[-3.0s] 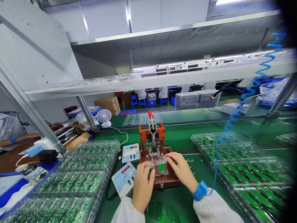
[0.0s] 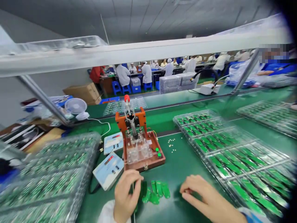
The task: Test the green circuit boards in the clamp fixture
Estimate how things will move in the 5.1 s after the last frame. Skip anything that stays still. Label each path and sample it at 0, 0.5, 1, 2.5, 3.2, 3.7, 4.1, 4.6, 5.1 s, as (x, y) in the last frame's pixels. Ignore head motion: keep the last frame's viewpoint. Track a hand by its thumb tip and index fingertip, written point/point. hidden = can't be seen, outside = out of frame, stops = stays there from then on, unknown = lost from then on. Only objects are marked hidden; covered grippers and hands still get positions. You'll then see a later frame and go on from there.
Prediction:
red-handled clamp lever: (127, 98) (127, 98) (127, 98) (127, 98) (124, 94) (130, 131) (133, 134) (133, 133) (134, 131)
green circuit board: (146, 196) (134, 204) (134, 204) (135, 156) stops
green circuit board: (166, 190) (166, 192) (146, 156) (143, 155) (139, 156) (139, 156) (139, 156) hidden hidden
left hand: (137, 179)/(142, 179) (132, 205)/(132, 200) (133, 212)/(133, 203) (132, 162)/(133, 158) (156, 186)/(159, 178) (157, 186)/(160, 178) (146, 177)/(149, 177) (118, 170)/(116, 146) (119, 172)/(117, 147)
right hand: (181, 192)/(184, 198) (167, 199)/(165, 191) (147, 158)/(146, 154) (151, 151)/(148, 147) (120, 86)/(119, 87) (138, 141)/(125, 136) (138, 145)/(130, 139) stops

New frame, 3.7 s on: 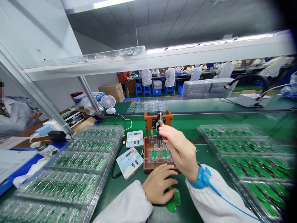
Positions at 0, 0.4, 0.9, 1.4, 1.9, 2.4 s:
left hand: (175, 191)/(178, 185) (166, 178)/(168, 179) (137, 163)/(137, 142) (137, 166)/(137, 142) (132, 168)/(134, 143) (132, 169)/(134, 143)

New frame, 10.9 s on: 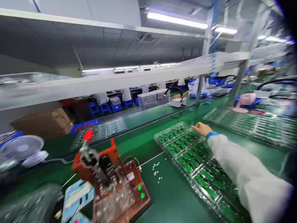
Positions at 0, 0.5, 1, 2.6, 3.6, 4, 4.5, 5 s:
red-handled clamp lever: (88, 136) (88, 136) (88, 136) (88, 136) (88, 136) (88, 136) (88, 136) (38, 217)
green circuit board: hidden outside outside outside (109, 214) (110, 215) (106, 215) (106, 215)
green circuit board: hidden outside outside (122, 214) (120, 207) (120, 210) (115, 214) (115, 214)
right hand: (191, 126)/(195, 128) outside outside (125, 215)/(122, 203) (128, 204)/(125, 203) (127, 205)/(124, 204) (106, 136)/(108, 129) (67, 190)/(39, 189)

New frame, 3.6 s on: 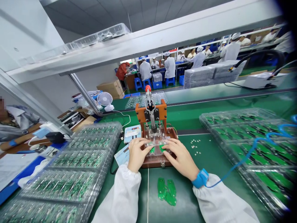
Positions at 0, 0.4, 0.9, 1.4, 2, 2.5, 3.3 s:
red-handled clamp lever: (148, 89) (148, 89) (148, 89) (138, 107) (150, 124) stops
left hand: (151, 145)/(151, 142) (151, 147)/(152, 143) (133, 141)/(134, 143) (130, 142)/(131, 145) (127, 139)/(129, 140) (134, 160)/(135, 137) (135, 161)/(136, 138)
right hand: (166, 151)/(163, 150) (166, 152)/(163, 150) (160, 91)/(161, 88) (146, 106)/(133, 98) (154, 137)/(144, 130) (157, 134)/(147, 130) (157, 135)/(147, 129)

